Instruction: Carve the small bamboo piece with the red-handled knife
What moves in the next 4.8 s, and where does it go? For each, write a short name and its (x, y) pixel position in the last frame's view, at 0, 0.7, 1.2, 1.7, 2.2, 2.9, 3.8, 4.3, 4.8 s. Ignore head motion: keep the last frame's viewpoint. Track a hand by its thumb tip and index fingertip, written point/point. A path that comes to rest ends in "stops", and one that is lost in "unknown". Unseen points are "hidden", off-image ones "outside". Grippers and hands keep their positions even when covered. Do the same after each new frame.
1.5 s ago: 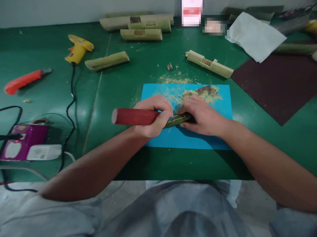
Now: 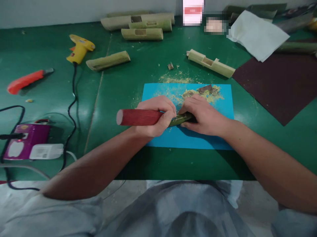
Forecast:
red-handled carving knife: (147, 118) (147, 119) (148, 119) (150, 116) (158, 117) (153, 120) (145, 121) (154, 122) (161, 123)
small dark green bamboo piece: (179, 119) (179, 119) (180, 119) (180, 119) (184, 119) (182, 119) (180, 120) (184, 120) (188, 119)

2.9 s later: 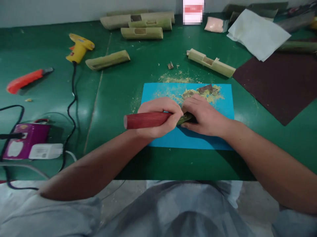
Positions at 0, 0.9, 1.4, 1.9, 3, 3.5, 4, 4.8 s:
red-handled carving knife: (153, 120) (145, 121) (154, 122) (160, 123) (156, 122) (156, 120) (148, 119) (157, 124)
left hand: (180, 114)/(179, 119) (175, 116)/(168, 122) (182, 118)/(180, 122) (186, 118)/(184, 125) (180, 116)/(174, 124) (182, 116)/(181, 122) (174, 112)/(170, 121) (182, 117)/(178, 125)

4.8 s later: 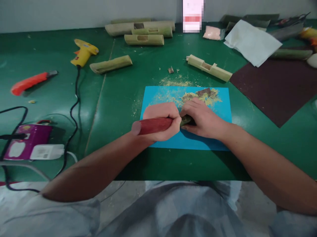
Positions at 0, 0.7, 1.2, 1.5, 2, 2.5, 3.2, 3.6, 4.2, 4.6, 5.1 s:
red-handled carving knife: (158, 125) (150, 117) (162, 122) (163, 126) (161, 123) (165, 125) (162, 123) (164, 124) (154, 129) (165, 125) (160, 128)
small dark green bamboo piece: (183, 121) (179, 122) (189, 120) (187, 120) (188, 119) (189, 120) (189, 120) (190, 120) (184, 121) (189, 120) (185, 120)
left hand: (181, 118)/(178, 126) (177, 112)/(175, 117) (188, 120)/(185, 124) (185, 119)/(181, 127) (185, 120)/(185, 125) (187, 119)/(184, 127) (185, 119)/(184, 125) (187, 120)/(184, 127) (182, 120)/(179, 127) (188, 122)/(186, 126) (182, 119)/(180, 127)

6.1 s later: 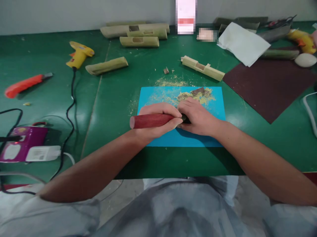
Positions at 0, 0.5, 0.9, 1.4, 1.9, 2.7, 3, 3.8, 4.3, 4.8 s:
red-handled carving knife: (158, 120) (159, 125) (149, 123) (153, 125) (134, 107) (189, 104) (202, 94) (193, 114) (190, 118) (189, 107)
small dark green bamboo piece: (184, 118) (182, 118) (178, 120) (181, 119) (173, 123) (179, 118) (177, 117) (173, 118) (172, 117) (172, 115)
left hand: (181, 119)/(177, 120) (179, 120)/(175, 126) (173, 117)/(172, 123) (177, 120)/(175, 125) (147, 103)/(160, 101) (191, 121)/(191, 91) (168, 119)/(165, 111) (165, 117)/(165, 114) (167, 117)/(166, 114) (166, 116)/(166, 112)
right hand: (176, 123)/(179, 119) (176, 123)/(178, 120) (176, 125)/(177, 120) (176, 124)/(177, 119) (176, 127)/(179, 121) (182, 111)/(180, 101) (192, 98)/(194, 91) (181, 117)/(180, 113) (173, 123)/(175, 118) (166, 108)/(173, 113)

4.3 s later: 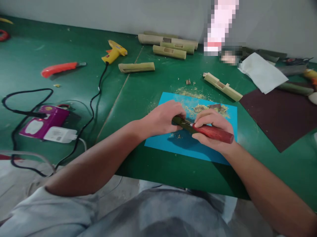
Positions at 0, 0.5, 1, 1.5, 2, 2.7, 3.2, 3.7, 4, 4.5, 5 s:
red-handled carving knife: (210, 132) (209, 121) (214, 121) (215, 121) (214, 120) (211, 121) (217, 121) (211, 121) (215, 120) (212, 121) (219, 123)
right hand: (192, 133)/(195, 129) (188, 118)/(193, 124) (194, 114)/(198, 123) (195, 114)/(196, 121) (192, 113)/(194, 119) (191, 114)/(194, 122) (196, 113)/(196, 120) (190, 115)/(192, 120) (194, 114)/(195, 121) (191, 115)/(193, 121) (199, 114)/(200, 125)

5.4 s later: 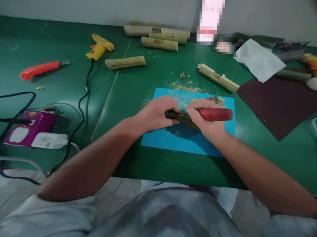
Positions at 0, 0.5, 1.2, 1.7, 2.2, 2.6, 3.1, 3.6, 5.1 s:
red-handled carving knife: (209, 115) (207, 118) (211, 114) (210, 114) (213, 117) (220, 116) (209, 114) (220, 115) (213, 117)
right hand: (187, 109)/(190, 117) (184, 112)/(190, 119) (189, 108)/(190, 116) (187, 109)/(190, 117) (191, 110)/(195, 121) (200, 106)/(197, 115) (187, 109)/(190, 116) (199, 105)/(201, 118) (192, 108)/(195, 119)

